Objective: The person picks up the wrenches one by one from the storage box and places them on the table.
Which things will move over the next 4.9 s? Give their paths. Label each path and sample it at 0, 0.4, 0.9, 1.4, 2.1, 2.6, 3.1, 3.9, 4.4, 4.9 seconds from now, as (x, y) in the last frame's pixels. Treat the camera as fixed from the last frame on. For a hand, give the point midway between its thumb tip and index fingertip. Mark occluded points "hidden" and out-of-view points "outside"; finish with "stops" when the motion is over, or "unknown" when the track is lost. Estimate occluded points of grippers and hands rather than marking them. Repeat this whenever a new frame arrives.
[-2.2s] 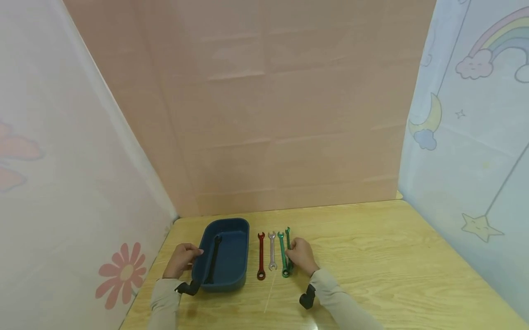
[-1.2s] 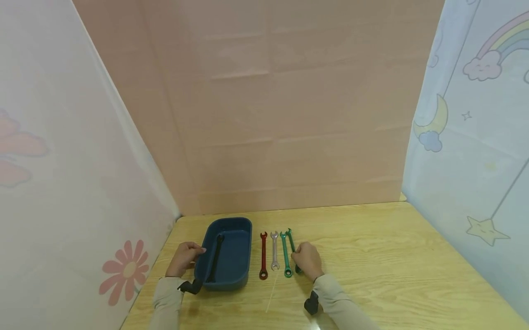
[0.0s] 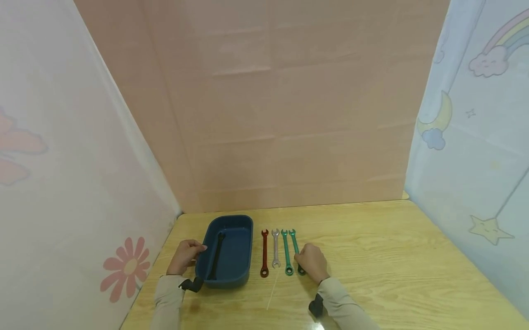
right hand: (305, 263) (305, 261) (305, 257) (303, 245) (302, 242) (298, 238) (295, 235) (288, 232) (283, 230) (277, 229)

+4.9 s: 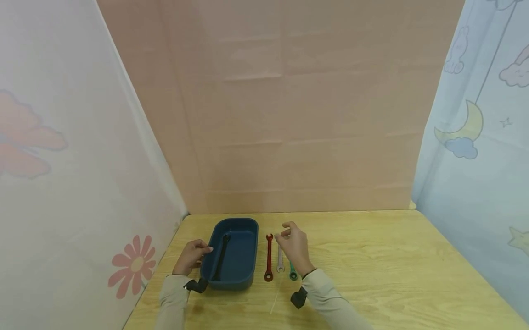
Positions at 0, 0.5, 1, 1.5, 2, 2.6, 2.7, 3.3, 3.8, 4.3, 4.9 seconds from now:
right hand: (282, 233) (275, 232) (269, 232) (263, 234) (256, 236) (251, 237) (250, 237) (245, 240) (242, 241) (239, 241) (235, 243)

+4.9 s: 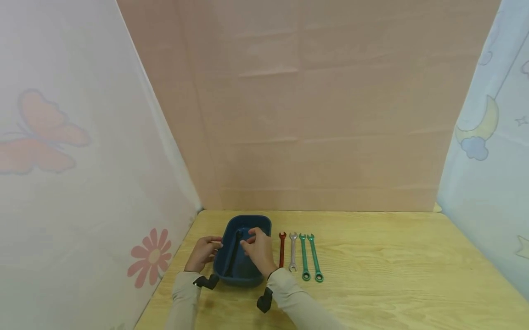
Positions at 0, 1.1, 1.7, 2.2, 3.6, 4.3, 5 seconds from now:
right hand: (246, 240) (239, 247) (237, 249) (238, 257) (243, 257) (243, 262) (249, 261)

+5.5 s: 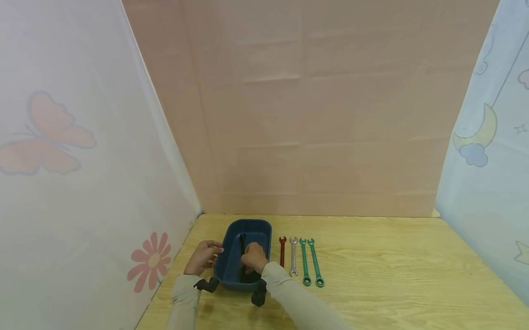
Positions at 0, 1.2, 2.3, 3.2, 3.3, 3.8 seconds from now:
black wrench: (243, 256) (244, 253) (247, 251) (252, 251) (253, 251) (258, 250)
right hand: (249, 264) (246, 256) (248, 259) (254, 258) (254, 258) (260, 256)

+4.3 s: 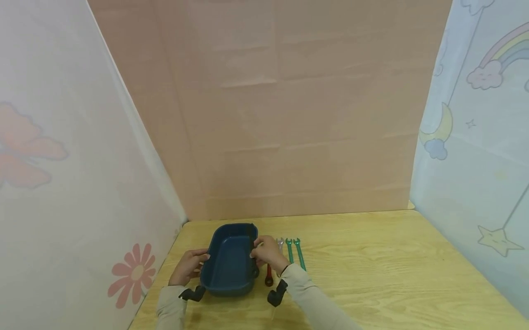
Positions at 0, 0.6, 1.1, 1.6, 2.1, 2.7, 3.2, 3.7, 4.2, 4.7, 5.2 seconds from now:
black wrench: (254, 250) (263, 248) (272, 247) (281, 246) (285, 246) (293, 248) (301, 249) (306, 254) (308, 257) (311, 258) (312, 259)
right hand: (254, 255) (265, 252) (275, 252) (285, 250) (290, 251) (297, 252) (305, 254) (311, 259) (313, 263) (316, 263) (319, 267)

